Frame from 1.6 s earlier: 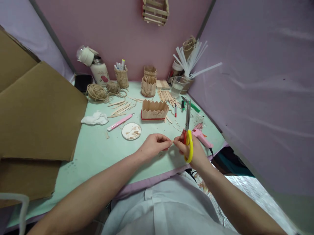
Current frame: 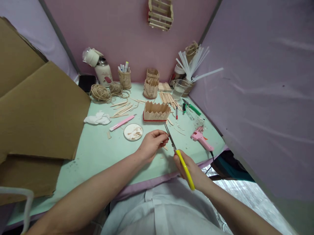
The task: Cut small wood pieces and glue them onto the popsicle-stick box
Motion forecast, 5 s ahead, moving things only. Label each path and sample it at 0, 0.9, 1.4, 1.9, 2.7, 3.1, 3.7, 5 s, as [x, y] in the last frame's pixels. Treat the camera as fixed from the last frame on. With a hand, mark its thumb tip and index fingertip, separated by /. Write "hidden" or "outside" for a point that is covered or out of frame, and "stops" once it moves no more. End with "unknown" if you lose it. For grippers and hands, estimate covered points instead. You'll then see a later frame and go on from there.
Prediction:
scissors with yellow and red handles: [177, 153] [183, 156] [182, 157] [186, 152] [178, 153] [178, 153] [187, 145] [179, 153]
left hand: [170, 135]/[168, 137] [172, 139]/[171, 140] [173, 141]/[172, 142] [173, 138]/[172, 140] [170, 135]/[169, 137] [171, 136]/[169, 138] [173, 137]/[172, 140] [172, 140]/[172, 143]
right hand: [171, 157]/[179, 163] [179, 162]/[185, 166] [178, 162]/[186, 168] [180, 158]/[187, 162] [173, 156]/[178, 163] [174, 156]/[180, 164] [179, 150]/[185, 157] [175, 158]/[182, 163]

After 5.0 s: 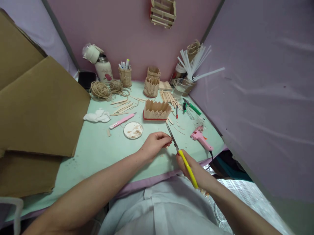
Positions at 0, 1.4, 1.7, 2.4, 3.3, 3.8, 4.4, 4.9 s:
scissors with yellow and red handles: [179, 152] [181, 157] [181, 158] hidden [198, 146] [195, 143] [195, 143] [185, 155]
thin wooden stick: [168, 145] [168, 144] [168, 145] [170, 143] [173, 144] [174, 146] [172, 145] [170, 139]
left hand: [172, 139]/[172, 142] [171, 142]/[171, 144] [170, 143]/[171, 145] [175, 139]/[172, 142] [176, 144]/[174, 146] [178, 145]/[175, 147] [177, 142]/[175, 144] [172, 142]/[175, 140]
right hand: [175, 157]/[182, 162] [177, 161]/[185, 168] [177, 163]/[186, 170] unknown

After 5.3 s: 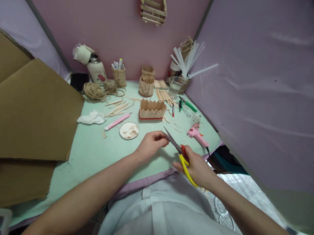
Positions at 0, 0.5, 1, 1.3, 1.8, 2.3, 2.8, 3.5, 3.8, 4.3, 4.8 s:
scissors with yellow and red handles: [181, 153] [186, 154] [185, 156] [186, 156] [186, 156] [187, 155] [178, 152] [179, 153] [178, 152] [179, 152] [186, 145]
right hand: [175, 162]/[184, 158] [181, 159]/[190, 163] [181, 163]/[188, 158] [181, 162]/[188, 158] [181, 162]/[189, 160] [182, 160]/[191, 162] [174, 159]/[181, 159] [175, 158]/[182, 158] [173, 158]/[180, 157] [174, 158]/[182, 158] [178, 151]/[184, 154]

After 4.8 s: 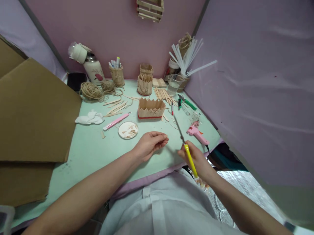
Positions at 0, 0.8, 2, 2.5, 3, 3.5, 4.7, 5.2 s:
scissors with yellow and red handles: [185, 144] [188, 138] [175, 145] [176, 146] [179, 147] [181, 150] [189, 135] [191, 135]
left hand: [168, 136]/[167, 137] [172, 141]/[171, 141] [165, 132]/[166, 131] [166, 133]/[166, 133] [166, 133]/[166, 134] [167, 138]/[168, 136] [172, 139]/[171, 143] [172, 139]/[172, 141]
right hand: [177, 150]/[184, 152] [171, 141]/[181, 141] [170, 154]/[178, 148] [171, 154]/[179, 151] [174, 153]/[182, 155] [175, 157]/[184, 153] [173, 141]/[176, 137] [172, 140]/[180, 138]

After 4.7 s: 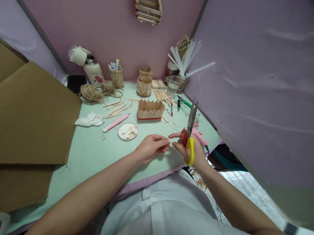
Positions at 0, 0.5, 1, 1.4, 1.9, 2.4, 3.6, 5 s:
scissors with yellow and red handles: [189, 136] [190, 136] [188, 136] [189, 133] [172, 137] [173, 138] [163, 142] [163, 142]
thin wooden stick: [169, 143] [170, 142] [161, 146] [160, 144] hidden hidden hidden hidden
small cut wood piece: hidden hidden [171, 140] [174, 137] [168, 141] [167, 145] [156, 127] [161, 132]
left hand: [171, 141]/[171, 144] [172, 141]/[171, 142] [166, 133]/[159, 143] [163, 134]/[161, 130] [168, 141]/[163, 134] [169, 140]/[164, 135] [157, 128]/[156, 117] [162, 131]/[160, 124]
right hand: [173, 142]/[176, 138] [172, 141]/[179, 139] [172, 141]/[181, 140] [174, 138]/[181, 136] [171, 145]/[171, 139] [170, 147]/[172, 141] [169, 137]/[169, 127] [167, 141]/[168, 134]

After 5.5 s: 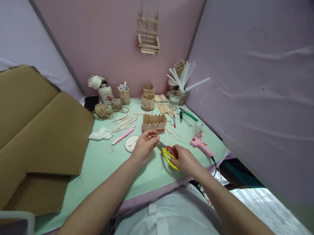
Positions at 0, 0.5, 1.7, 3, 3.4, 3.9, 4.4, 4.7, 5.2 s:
scissors with yellow and red handles: [166, 151] [175, 152] [174, 153] [178, 150] [166, 153] [169, 157] stops
small cut wood piece: [158, 138] [159, 137] [160, 140] [163, 141] [162, 141] [167, 147] [169, 149] [168, 148] [163, 145]
left hand: [160, 137]/[157, 133] [159, 137]/[156, 132] [162, 140]/[158, 134] [163, 140]/[159, 136] [163, 139]/[159, 135] [168, 146]/[164, 140] [169, 147]/[166, 141] [169, 148]/[166, 142] [164, 143]/[163, 136]
right hand: [174, 157]/[174, 155] [173, 162]/[176, 153] [173, 162]/[179, 157] [176, 157]/[184, 157] [169, 157]/[171, 154] [171, 148]/[173, 136] [172, 150]/[172, 140] [170, 151]/[172, 141] [200, 147]/[204, 144]

